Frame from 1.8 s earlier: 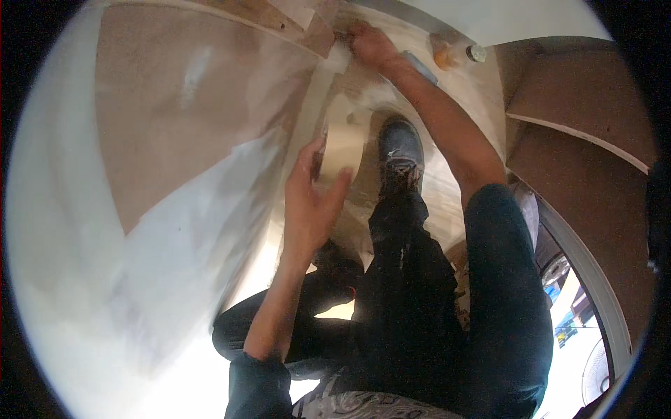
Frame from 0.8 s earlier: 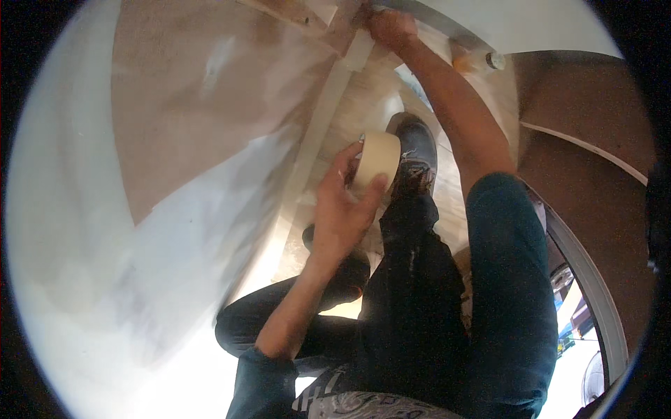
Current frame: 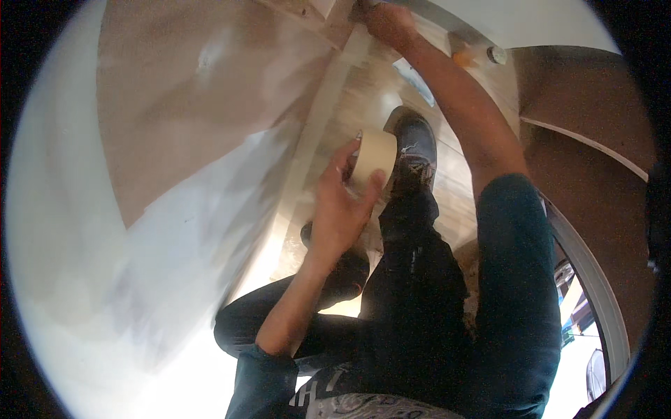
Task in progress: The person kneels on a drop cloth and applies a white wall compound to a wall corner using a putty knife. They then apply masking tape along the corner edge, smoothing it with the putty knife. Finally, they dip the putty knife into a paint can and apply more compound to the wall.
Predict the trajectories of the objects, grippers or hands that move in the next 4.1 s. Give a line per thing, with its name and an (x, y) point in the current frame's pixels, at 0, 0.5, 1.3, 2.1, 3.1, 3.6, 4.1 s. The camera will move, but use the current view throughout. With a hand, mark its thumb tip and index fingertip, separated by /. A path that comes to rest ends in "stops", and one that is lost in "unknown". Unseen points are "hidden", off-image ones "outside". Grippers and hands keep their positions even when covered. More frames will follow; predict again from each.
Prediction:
roll of masking tape: (373, 160) (367, 146) (366, 130) (357, 67) (353, 63) stops
left hand: (379, 173)/(361, 143) (374, 161)/(356, 133) (367, 139)/(354, 120) (366, 73)/(339, 56) (362, 66)/(332, 48) stops
right hand: (367, 16)/(373, 14) (392, 66)/(400, 78) (382, 60)/(379, 62) (367, 7)/(380, 13) outside/(382, 8) outside/(380, 7) outside/(386, 7)

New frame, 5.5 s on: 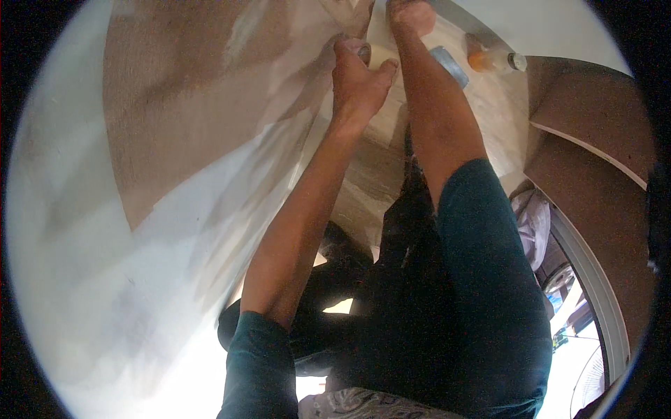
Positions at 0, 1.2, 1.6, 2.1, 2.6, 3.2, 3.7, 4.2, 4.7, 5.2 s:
left hand: (392, 63)/(357, 43) (391, 62)/(364, 39) (392, 54)/(367, 30) (384, 56)/(362, 33) (388, 56)/(367, 34) (385, 56)/(363, 33) (390, 56)/(369, 34) (392, 59)/(369, 40) (383, 60)/(358, 40) (380, 61)/(352, 42)
right hand: outside/(407, 1) (392, 2)/outside (387, 1)/outside (379, 5)/outside (376, 6)/outside (373, 4)/outside (384, 7)/outside (388, 15)/outside (391, 8)/outside (377, 5)/outside

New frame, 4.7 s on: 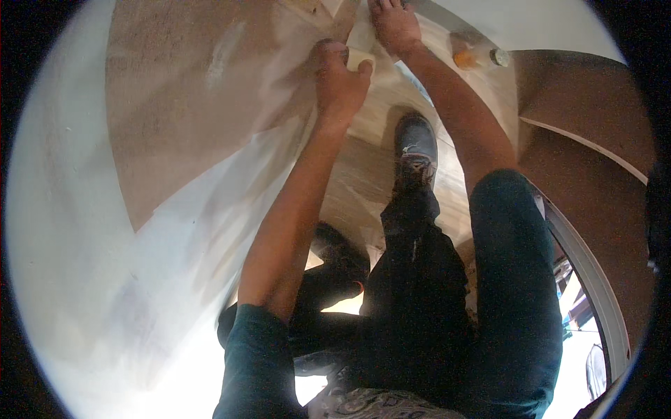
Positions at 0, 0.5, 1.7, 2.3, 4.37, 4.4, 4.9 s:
roll of masking tape: (358, 61) (351, 60) (344, 61) (362, 57) (350, 62) (356, 60) (371, 45)
left hand: (365, 64)/(340, 46) (362, 65)/(334, 48) (351, 61)/(332, 49) (367, 61)/(348, 44) (355, 58)/(345, 46) (360, 57)/(350, 45) (367, 40)/(354, 27)
right hand: (374, 10)/outside (360, 9)/outside (382, 7)/outside (357, 8)/outside (359, 8)/outside (362, 9)/(367, 0) (361, 18)/(349, 6)

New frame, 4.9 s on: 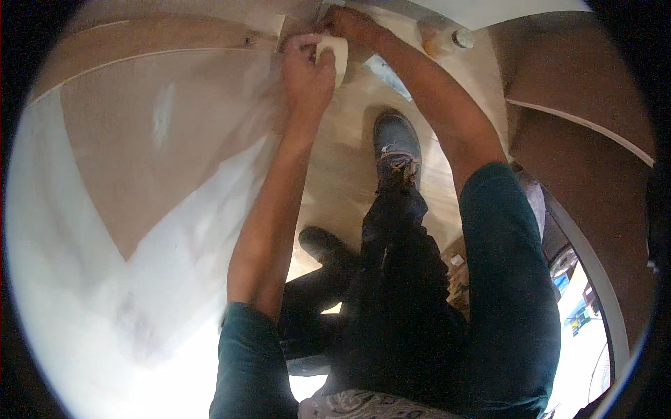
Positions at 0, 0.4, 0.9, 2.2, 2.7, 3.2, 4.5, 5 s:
roll of masking tape: (332, 56) (324, 40) (321, 63) (320, 69) (322, 61) (338, 63) (311, 241) (353, 240)
flat metal putty scraper: (388, 76) (388, 76) (388, 76) (335, 32) (335, 30) (338, 29) (403, 84) (403, 84)
left hand: (327, 52)/(313, 40) (318, 30)/(311, 27) (316, 57)/(307, 51) (320, 62)/(309, 52) (319, 54)/(307, 46) (339, 56)/(329, 47) (310, 237)/(298, 224) (350, 234)/(336, 219)
right hand: (326, 25)/(311, 15) (317, 11)/outside (336, 27)/(341, 6) (325, 13)/(332, 2) (321, 11)/(324, 6) (325, 10)/(329, 6) (345, 47)/(335, 31) (353, 65)/(349, 44)

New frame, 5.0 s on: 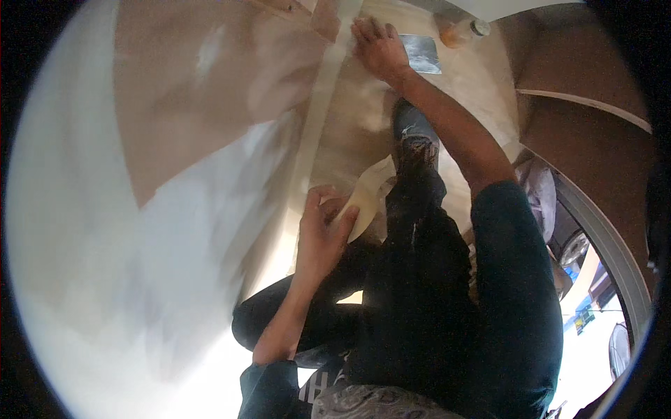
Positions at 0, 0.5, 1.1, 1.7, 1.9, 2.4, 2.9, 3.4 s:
roll of masking tape: (353, 214) (328, 232) (306, 281) (298, 282) (300, 244) (265, 287) (245, 373) (283, 382)
flat metal putty scraper: (418, 54) (418, 54) (460, 106) (439, 116) (476, 75) (473, 160) hidden outside
left hand: (350, 207)/(334, 190) (324, 223)/(310, 206) (284, 269)/(302, 260) (278, 288)/(291, 271) (271, 268)/(289, 249) (247, 293)/(257, 270) (252, 386)/(247, 360) (316, 400)/(301, 392)
right hand: (354, 45)/(350, 24) (412, 81)/(413, 48) (426, 99)/(430, 57) (414, 87)/(415, 66) (433, 55)/(439, 42) (444, 93)/(443, 82) unknown

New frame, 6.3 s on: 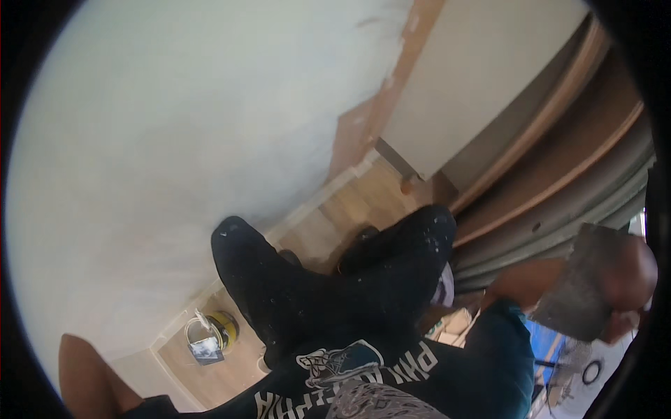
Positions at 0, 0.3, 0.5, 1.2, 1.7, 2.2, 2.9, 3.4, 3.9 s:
flat metal putty scraper: (582, 283) (544, 264) (535, 260) (521, 301) (455, 295) (486, 357) (491, 375) (449, 278) (431, 270)
thin plywood sheets: hidden (444, 333) (444, 333) (444, 333) (444, 333) (453, 369) (456, 378) (482, 358) (482, 358)
right hand: (615, 322)/(614, 299) (591, 236)/(586, 200) (581, 214)/(575, 181) (551, 250)/(535, 246) (469, 279)/(461, 283) (491, 343)/(490, 350) (505, 363)/(499, 366) (480, 303)/(476, 313) (455, 310)/(484, 315)

